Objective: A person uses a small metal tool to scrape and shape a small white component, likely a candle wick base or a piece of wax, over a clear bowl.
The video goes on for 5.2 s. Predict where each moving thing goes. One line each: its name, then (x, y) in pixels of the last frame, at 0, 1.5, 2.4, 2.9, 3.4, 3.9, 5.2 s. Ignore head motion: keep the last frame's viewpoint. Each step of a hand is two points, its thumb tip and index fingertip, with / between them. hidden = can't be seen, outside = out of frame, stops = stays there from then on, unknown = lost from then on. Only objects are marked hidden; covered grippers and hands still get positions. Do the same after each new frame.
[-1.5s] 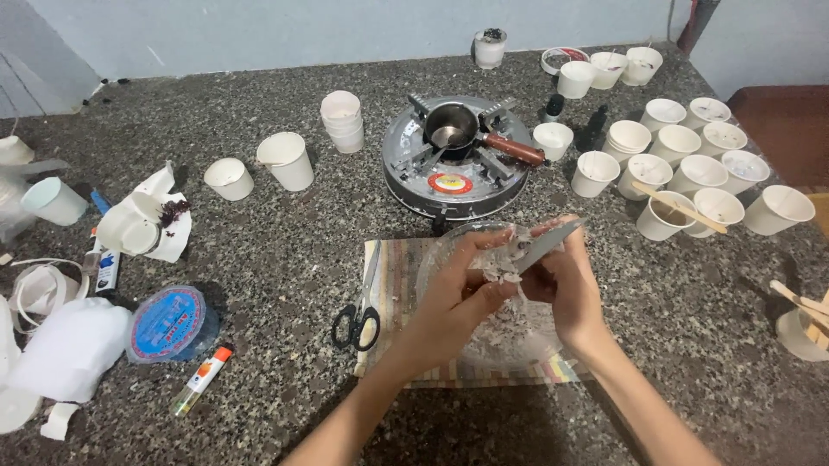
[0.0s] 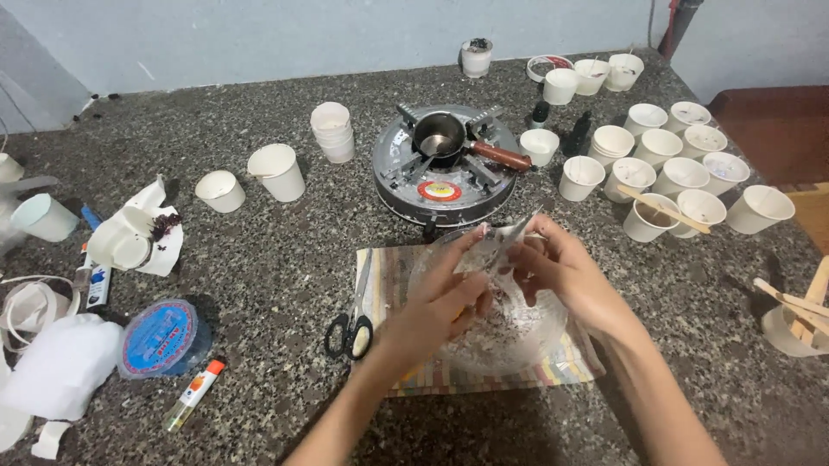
small white wax piece: (510, 243) (502, 243) (496, 240) (506, 242) (500, 251) (503, 247) (492, 260)
left hand: (480, 277)/(489, 233) (484, 272)/(494, 245) (483, 271)/(487, 250) (490, 278)/(493, 244) (485, 274)/(487, 261) (491, 280)/(487, 258) (488, 272)/(479, 269)
right hand: (512, 249)/(511, 247) (499, 249)/(505, 274) (494, 259)/(502, 270) (509, 252)/(514, 265) (493, 269)/(503, 279) (503, 261)/(506, 270) (500, 274)/(499, 278)

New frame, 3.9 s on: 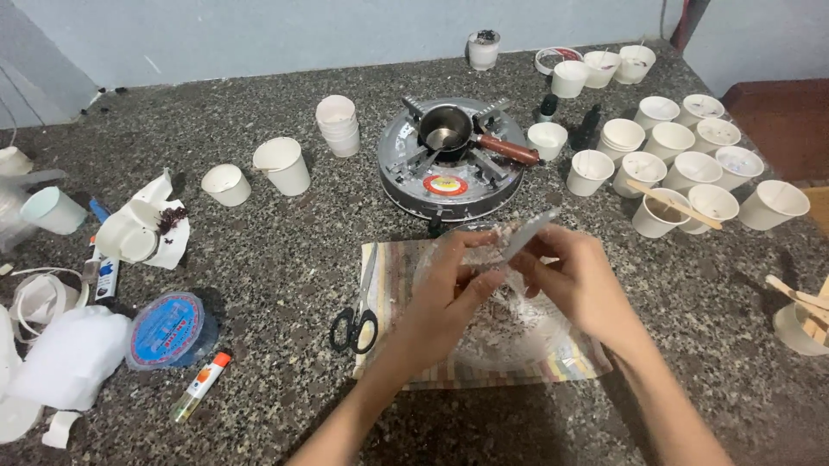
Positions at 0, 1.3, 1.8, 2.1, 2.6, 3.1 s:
knife with yellow handle: (506, 255) (499, 250) (511, 254) (510, 255) (498, 253) (490, 257)
small white wax piece: (509, 241) (498, 254) (516, 241) (514, 239) (495, 250) (511, 253)
left hand: (497, 274)/(493, 252) (494, 266)/(485, 263) (497, 275)/(501, 237) (496, 272)/(499, 249) (492, 267)/(487, 263) (480, 258)/(493, 248)
right hand: (510, 255)/(513, 265) (506, 269)/(505, 272) (525, 252)/(516, 244) (522, 258)/(516, 259) (507, 266)/(505, 268) (517, 258)/(498, 258)

